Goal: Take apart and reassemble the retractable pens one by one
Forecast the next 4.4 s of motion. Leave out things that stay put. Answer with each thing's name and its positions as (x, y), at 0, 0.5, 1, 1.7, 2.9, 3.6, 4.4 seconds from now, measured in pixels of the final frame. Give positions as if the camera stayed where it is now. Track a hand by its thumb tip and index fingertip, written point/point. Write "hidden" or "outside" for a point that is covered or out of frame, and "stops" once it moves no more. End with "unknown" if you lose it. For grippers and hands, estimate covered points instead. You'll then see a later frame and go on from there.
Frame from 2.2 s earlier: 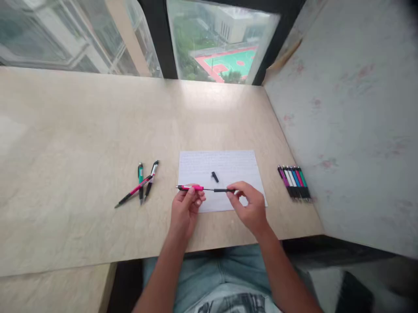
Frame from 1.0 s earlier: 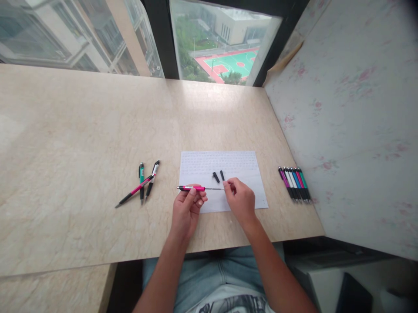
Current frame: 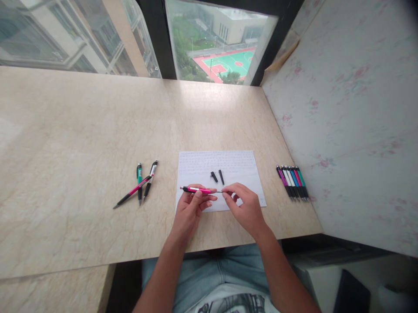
pink pen barrel: (198, 190) (190, 188) (192, 188) (196, 190) (204, 196) (199, 193) (234, 179)
thin ink refill: (216, 192) (208, 189) (211, 189) (215, 196) (234, 178) stops
small pen spring: (223, 192) (223, 190) (228, 178) stops
left hand: (201, 192)/(203, 189) (194, 189)/(194, 185) (196, 189)/(197, 186) (201, 191)/(202, 189) (209, 198)/(209, 197) (206, 195)/(206, 194) (210, 196)/(210, 195)
right hand: (227, 194)/(221, 194) (230, 191)/(225, 191) (230, 178)/(227, 177) (223, 197)/(220, 201) (216, 193)/(210, 195) (240, 179)/(238, 177) (242, 190)/(239, 187)

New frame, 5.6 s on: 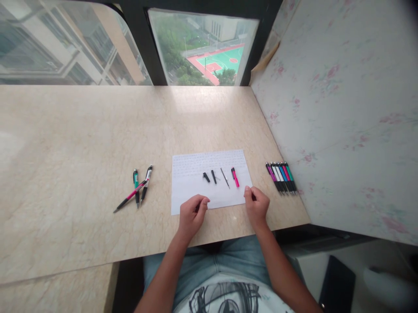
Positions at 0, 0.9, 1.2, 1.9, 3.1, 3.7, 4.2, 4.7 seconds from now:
pink pen barrel: (235, 177) (235, 177) (235, 177) (236, 176) (202, 195) stops
left hand: (207, 200)/(210, 205) (205, 198)/(208, 204) (206, 198)/(209, 203) (204, 196)/(207, 195) (205, 198)/(207, 198) (203, 197)/(203, 199) stops
right hand: (247, 189)/(249, 202) (247, 187)/(250, 201) (248, 187)/(249, 200) (240, 184)/(241, 183) (229, 182)/(226, 180) (229, 183)/(226, 185) (214, 193)/(213, 194) (222, 191)/(218, 192)

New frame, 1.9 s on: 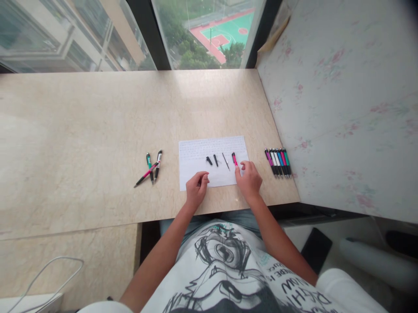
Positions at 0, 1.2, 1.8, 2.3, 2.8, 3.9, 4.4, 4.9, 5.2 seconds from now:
pink pen barrel: (235, 160) (205, 175) (203, 175) (203, 176) (203, 175) (203, 176) (205, 175) (198, 173) (200, 174)
left hand: (206, 176)/(209, 176) (207, 177)/(209, 178) (206, 177)/(205, 178) (206, 178)/(205, 178) (205, 177)/(206, 177) (204, 176)/(204, 176) (207, 177)/(207, 177) (200, 176)/(200, 175) (202, 176)/(201, 175)
right hand: (238, 168)/(240, 166) (229, 165)/(226, 163) (229, 166)/(226, 168) (216, 174)/(214, 175) (222, 173)/(219, 174) (213, 180)/(210, 180) (214, 179)/(211, 180) (228, 170)/(230, 164) (229, 169)/(229, 170)

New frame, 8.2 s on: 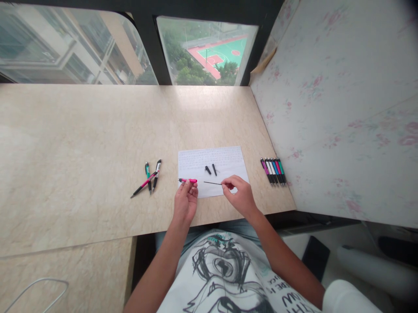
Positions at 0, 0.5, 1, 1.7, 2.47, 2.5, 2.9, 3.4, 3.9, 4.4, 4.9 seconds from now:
pink pen barrel: (188, 181) (195, 182) (197, 183) (199, 186) (194, 184) (193, 184) (194, 183) (190, 181) (191, 182) (192, 182) (197, 184)
thin ink refill: (214, 183) (209, 186) (210, 186) (211, 187) (205, 184) (204, 184) (205, 184) (202, 181) (204, 182) (204, 182) (210, 184)
small pen spring: hidden hidden hidden hidden hidden hidden (219, 172) (218, 178) (217, 181) (216, 181) (214, 184)
left hand: (190, 181)/(190, 182) (199, 185)/(197, 182) (201, 186)/(199, 181) (203, 187)/(202, 185) (196, 185)/(195, 183) (195, 185)/(195, 183) (196, 184)/(196, 183) (194, 182)/(193, 181) (195, 183)/(194, 181) (196, 183)/(194, 182) (202, 186)/(200, 183)
right hand: (226, 187)/(221, 188) (219, 189)/(215, 189) (219, 188)/(214, 185) (219, 187)/(212, 186) (225, 175)/(222, 168) (225, 175)/(221, 168) (220, 174)/(218, 170) (221, 181)/(218, 180) (223, 184)/(217, 183) (221, 185)/(217, 184) (218, 187)/(213, 188)

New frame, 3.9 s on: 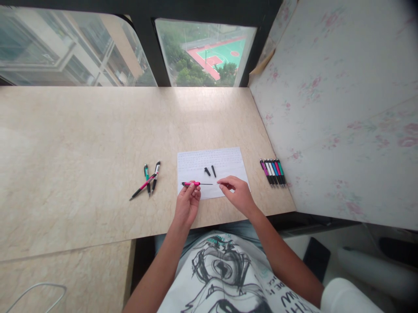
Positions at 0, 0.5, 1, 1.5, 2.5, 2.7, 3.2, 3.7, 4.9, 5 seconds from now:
black tapered pen tube: (214, 171) (214, 171) (214, 171) (214, 170) (220, 184) (218, 185) (213, 186) stops
right hand: (222, 186)/(217, 185) (221, 187)/(216, 186) (218, 189)/(213, 189) (216, 173)/(217, 171) (224, 185)/(222, 184) (221, 187)/(219, 185) (215, 188)/(211, 186) (214, 186)/(212, 190) (212, 186)/(213, 194) (213, 185)/(214, 197)

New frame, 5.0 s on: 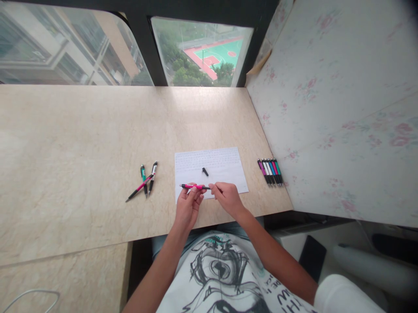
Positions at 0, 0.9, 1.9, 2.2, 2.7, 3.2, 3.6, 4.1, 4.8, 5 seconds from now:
black rubber pen grip: (206, 172) (206, 172) (206, 172) (206, 172) (206, 172) (206, 172) (206, 172) (206, 172) (212, 172) (218, 180)
right hand: (211, 185)/(212, 197) (210, 189)/(209, 191) (211, 189)/(214, 197) (211, 189)/(212, 193) (212, 188)/(214, 194) (212, 190)/(212, 193) (213, 189)/(214, 194) (215, 181)/(214, 191) (216, 176)/(215, 175) (223, 182)/(222, 180)

